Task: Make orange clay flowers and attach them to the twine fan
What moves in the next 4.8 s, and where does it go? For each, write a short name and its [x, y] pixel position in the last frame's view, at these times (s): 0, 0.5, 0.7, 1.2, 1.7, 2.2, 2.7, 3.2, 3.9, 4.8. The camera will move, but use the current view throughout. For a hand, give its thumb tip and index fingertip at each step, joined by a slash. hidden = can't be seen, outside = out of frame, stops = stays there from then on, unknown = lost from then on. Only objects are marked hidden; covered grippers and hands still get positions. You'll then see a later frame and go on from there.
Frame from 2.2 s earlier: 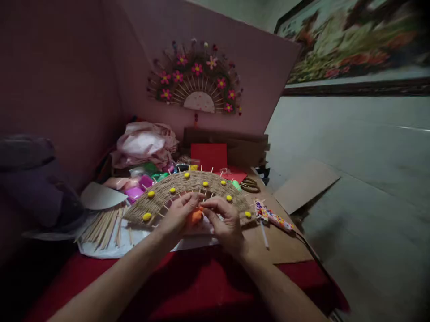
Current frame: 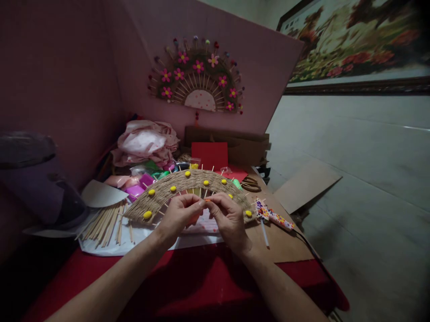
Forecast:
small orange clay petal: [204, 204] [214, 196] [210, 202] [208, 204] [203, 198] [200, 195] [198, 192] [205, 198] hidden hidden
left hand: [208, 201]/[202, 211] [204, 199]/[201, 199] [207, 200]/[208, 202] [207, 198]/[205, 209] [203, 196]/[202, 199] [202, 197]/[200, 195] [199, 194]/[198, 193] [203, 201]/[207, 200] [199, 200]/[205, 198] [200, 200]/[205, 196]
right hand: [207, 204]/[203, 204] [215, 196]/[213, 194] [212, 198]/[211, 195] [206, 205]/[207, 202] [219, 193]/[217, 186] [220, 194]/[218, 186] [221, 192]/[220, 185] [229, 188]/[219, 181] [239, 187]/[218, 178] [246, 183]/[217, 179]

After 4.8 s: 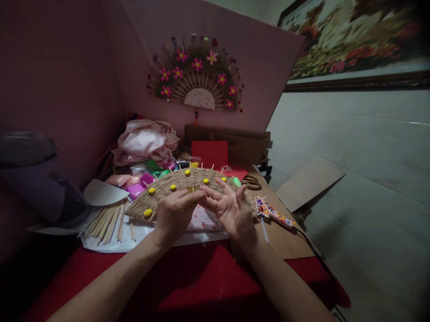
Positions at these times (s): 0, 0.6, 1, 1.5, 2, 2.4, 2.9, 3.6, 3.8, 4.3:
orange clay lump: hidden hidden hidden [190, 213] [182, 208] [182, 212] [183, 217] [184, 217] [185, 214] [183, 212]
small orange clay petal: hidden hidden [206, 197] [204, 199] [204, 243] [205, 224] [205, 199] [205, 200] [203, 195] [200, 193]
left hand: [198, 198]/[204, 194] [200, 198]/[205, 195] [201, 200]/[205, 196] [203, 192]/[203, 205] [196, 188]/[195, 198] [204, 246]/[205, 243] [205, 200]/[203, 206] [206, 203]/[203, 206] [202, 198]/[200, 202] [199, 195]/[196, 200]
right hand: [244, 180]/[216, 177] [250, 180]/[221, 173] [255, 181]/[225, 172] [209, 200]/[205, 197] [213, 196]/[211, 199] [217, 192]/[215, 198] [214, 196]/[208, 199] [208, 199]/[206, 201] [211, 197]/[209, 200] [208, 208]/[209, 220]

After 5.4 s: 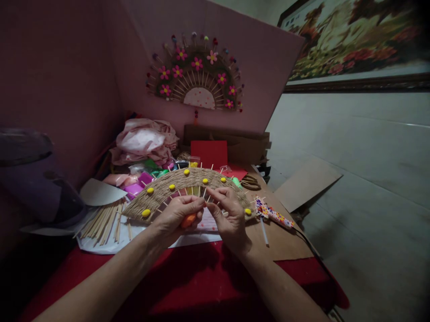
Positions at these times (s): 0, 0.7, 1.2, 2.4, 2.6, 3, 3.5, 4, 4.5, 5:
right hand: [208, 205]/[205, 189] [207, 202]/[206, 200] stops

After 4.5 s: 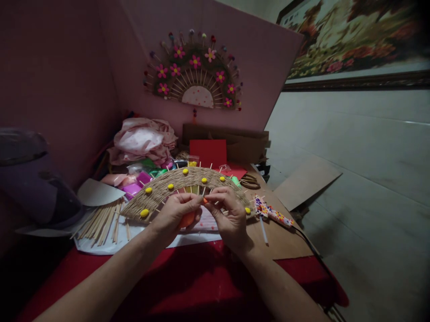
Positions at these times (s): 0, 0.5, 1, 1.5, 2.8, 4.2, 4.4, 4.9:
small orange clay petal: [205, 201] [205, 202] [206, 201] [205, 202] [206, 200] [259, 201] [260, 203] [256, 209]
left hand: [204, 196]/[201, 209] [204, 198]/[202, 209] [206, 198]/[203, 209] [205, 197]/[203, 208] [206, 199]/[203, 207] [217, 211]/[214, 215] [223, 219]/[223, 222] [230, 220]/[231, 221]
right hand: [208, 204]/[205, 201] [207, 204]/[205, 200] [206, 204]/[204, 199] [207, 204]/[205, 199] [207, 204]/[205, 199] [257, 203]/[255, 201] [261, 207]/[258, 207] [258, 211]/[255, 211]

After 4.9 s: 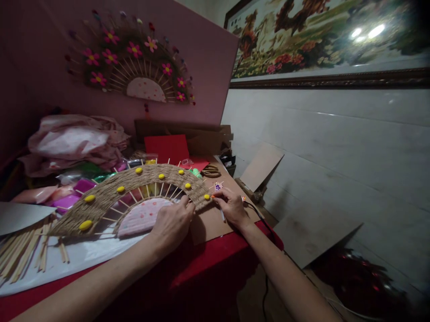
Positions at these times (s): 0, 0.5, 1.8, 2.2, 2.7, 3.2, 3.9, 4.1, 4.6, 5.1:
twine fan with yellow dots: [144, 177] [141, 178] [120, 181] stops
small orange clay petal: [213, 196] [213, 190] [193, 173] stops
left hand: [188, 211]/[190, 212] [184, 210]/[185, 211] [174, 198]/[174, 200] [171, 192]/[173, 194] stops
right hand: [214, 198]/[212, 198] [214, 191]/[213, 191] [195, 175]/[192, 175] [196, 175]/[191, 175] [199, 178]/[190, 175] [199, 179]/[190, 174] [201, 179]/[190, 174] [200, 180]/[190, 173] [193, 175]/[190, 174] [200, 177]/[190, 172]

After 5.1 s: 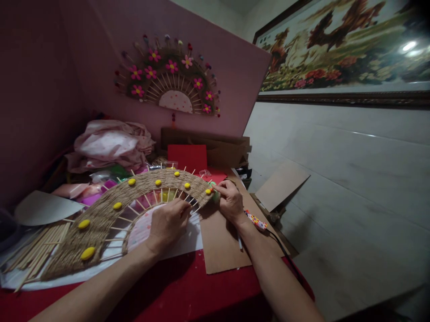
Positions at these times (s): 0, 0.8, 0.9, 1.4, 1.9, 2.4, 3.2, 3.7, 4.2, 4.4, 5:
orange clay lump: hidden [172, 203] [172, 206] [176, 209] [178, 210] [178, 214] [179, 217] [176, 218] [173, 213] [173, 218] [174, 217]
left hand: [188, 208]/[189, 211] [181, 191]/[183, 186] [180, 195]/[182, 188] [185, 207]/[184, 207] [184, 206]/[183, 203] [189, 218]/[184, 203] [184, 206]/[183, 206] [181, 203]/[182, 209] [179, 200]/[181, 203] [182, 203]/[179, 210] [181, 201]/[181, 210]
right hand: [219, 192]/[210, 185] [206, 191]/[199, 189] [184, 206]/[182, 196] [185, 214]/[182, 213] [185, 213]/[184, 212] [189, 215]/[182, 210] [189, 213]/[183, 202] [187, 216]/[184, 204] [196, 206]/[194, 209] [192, 207]/[188, 206] [194, 202]/[195, 206]

